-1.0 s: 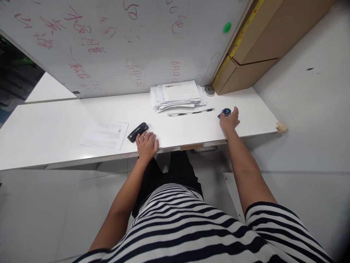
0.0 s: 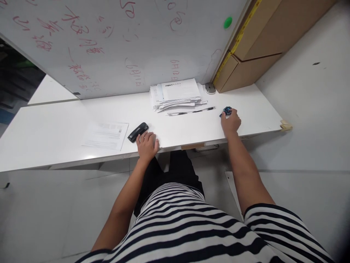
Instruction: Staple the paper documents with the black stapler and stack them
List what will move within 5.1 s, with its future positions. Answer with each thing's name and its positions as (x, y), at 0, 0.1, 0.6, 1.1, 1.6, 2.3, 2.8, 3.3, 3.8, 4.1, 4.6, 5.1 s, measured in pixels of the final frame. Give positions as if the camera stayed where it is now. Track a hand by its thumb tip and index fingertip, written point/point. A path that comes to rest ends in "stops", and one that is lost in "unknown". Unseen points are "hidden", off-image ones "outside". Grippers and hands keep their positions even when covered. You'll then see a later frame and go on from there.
printed white documents: (106, 136) (106, 136) (106, 136) (106, 136) (106, 136) (103, 139) (98, 146) (92, 145) (146, 146) (163, 150) (167, 154) (169, 153)
left hand: (157, 141)/(157, 136) (157, 141)/(157, 136) (157, 141)/(157, 136) (157, 141)/(157, 136) (157, 141)/(157, 136) (123, 150)/(113, 142) (115, 149)/(117, 146) (95, 145)/(101, 146) (162, 164)/(162, 162) (174, 169)/(170, 165) (140, 155)/(146, 154) (145, 153)/(145, 155)
right hand: (224, 114)/(230, 110) (224, 114)/(232, 109) (220, 107)/(235, 98) (218, 107)/(227, 101) (220, 112)/(230, 108) (199, 129)/(204, 120) (157, 173)/(151, 174) (179, 161)/(178, 158) (174, 154)/(165, 152) (173, 157)/(172, 154) (182, 159)/(180, 155) (188, 155)/(185, 154)

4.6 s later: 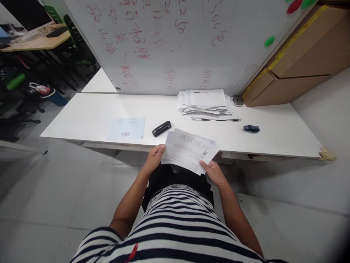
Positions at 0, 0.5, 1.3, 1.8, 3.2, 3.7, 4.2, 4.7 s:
printed white documents: (189, 151) (191, 151) (190, 151) (198, 149) (193, 128) (190, 134) (191, 139) (195, 144)
left hand: (164, 146)/(168, 148) (168, 147)/(166, 149) (168, 146)/(159, 153) (119, 124)/(111, 126) (180, 133)/(179, 130) (178, 136)/(178, 134) (181, 140)/(176, 135) (169, 128)/(164, 124)
right hand: (201, 161)/(198, 157) (207, 158)/(203, 157) (206, 158)/(205, 154) (214, 156)/(212, 153) (204, 133)/(205, 130) (202, 140)/(201, 140) (207, 151)/(206, 149) (213, 154)/(210, 153)

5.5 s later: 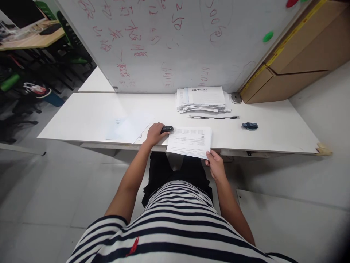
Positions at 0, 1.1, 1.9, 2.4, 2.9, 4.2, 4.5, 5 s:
printed white documents: (190, 142) (186, 144) (192, 145) (200, 135) (196, 132) (202, 95) stops
left hand: (169, 133)/(166, 130) (181, 125)/(173, 114) (164, 136)/(164, 126) (160, 133)/(158, 128) (161, 133)/(159, 130) (152, 128)/(150, 122) (141, 135)/(133, 127) (136, 134)/(135, 132)
right hand: (207, 151)/(203, 150) (202, 152)/(201, 153) (213, 151)/(210, 152) (219, 146)/(215, 150) (215, 139)/(212, 143) (198, 133)/(200, 127) stops

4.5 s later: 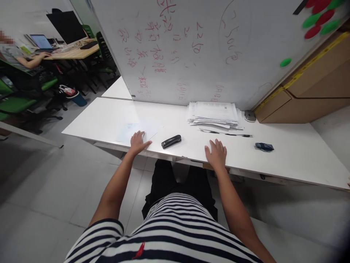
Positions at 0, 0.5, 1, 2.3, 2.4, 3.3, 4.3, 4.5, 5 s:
pale blue and white paper set: (132, 133) (137, 134) (136, 136) (217, 159) (218, 160) (223, 161) (217, 172) (217, 172) (209, 155)
left hand: (151, 141)/(144, 133) (147, 140)/(146, 138) (151, 143)/(150, 142) (203, 174)/(202, 172) (202, 173)/(202, 171) (197, 163)/(205, 155) (199, 179)/(206, 176) (199, 188)/(201, 168) (187, 152)/(187, 147)
right hand: (207, 147)/(210, 141) (207, 146)/(211, 141) (207, 147)/(211, 141) (228, 172)/(224, 173) (229, 173)/(225, 178) (224, 177)/(222, 174) (229, 180)/(226, 178) (227, 179)/(225, 175) (226, 164)/(223, 164)

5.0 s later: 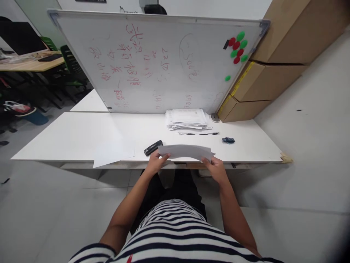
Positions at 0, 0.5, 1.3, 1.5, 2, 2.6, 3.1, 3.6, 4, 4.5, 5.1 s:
black stapler: (153, 148) (153, 148) (153, 148) (153, 148) (153, 148) (157, 149) (157, 151) stops
pale blue and white paper set: (186, 152) (185, 147) (181, 148) (181, 147) (184, 154) (188, 160) (186, 161) (179, 162) stops
left hand: (169, 155)/(168, 150) (167, 151)/(167, 149) (171, 150)/(170, 150) (171, 150)/(170, 150) (165, 152)/(162, 146) (158, 153)/(155, 149) (158, 154)/(155, 150) (158, 156)/(155, 152) (156, 143)/(157, 146) (170, 144)/(167, 142) (161, 144)/(161, 142)
right hand: (202, 159)/(200, 160) (192, 151)/(192, 148) (190, 152)/(191, 147) (190, 152)/(191, 149) (197, 164)/(196, 167) (201, 169)/(199, 169) (200, 168)/(198, 168) (194, 167)/(192, 167) (192, 167)/(190, 168) (193, 164)/(191, 163) (191, 166)/(190, 166)

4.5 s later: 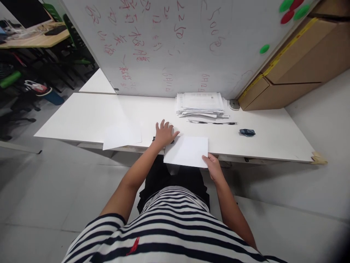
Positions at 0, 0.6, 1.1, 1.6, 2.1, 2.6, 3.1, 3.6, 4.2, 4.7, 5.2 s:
pale blue and white paper set: (186, 151) (185, 153) (202, 149) (204, 148) (204, 124) (201, 104) stops
left hand: (179, 132)/(175, 129) (168, 132)/(169, 130) (169, 141)/(165, 138) (169, 140)/(165, 138) (168, 138)/(164, 135) (168, 139)/(164, 135) (168, 138)/(164, 135) (167, 138)/(164, 135) (167, 138)/(164, 134) (168, 137)/(164, 130) (135, 151)/(136, 144)
right hand: (202, 155)/(200, 154) (200, 157)/(198, 156) (218, 157)/(215, 153) (219, 158)/(216, 156) (220, 127)/(219, 128) (213, 114)/(224, 106) (192, 126)/(203, 116) (186, 117)/(200, 113) (184, 105)/(198, 107) (188, 141)/(191, 131) (190, 144)/(191, 137)

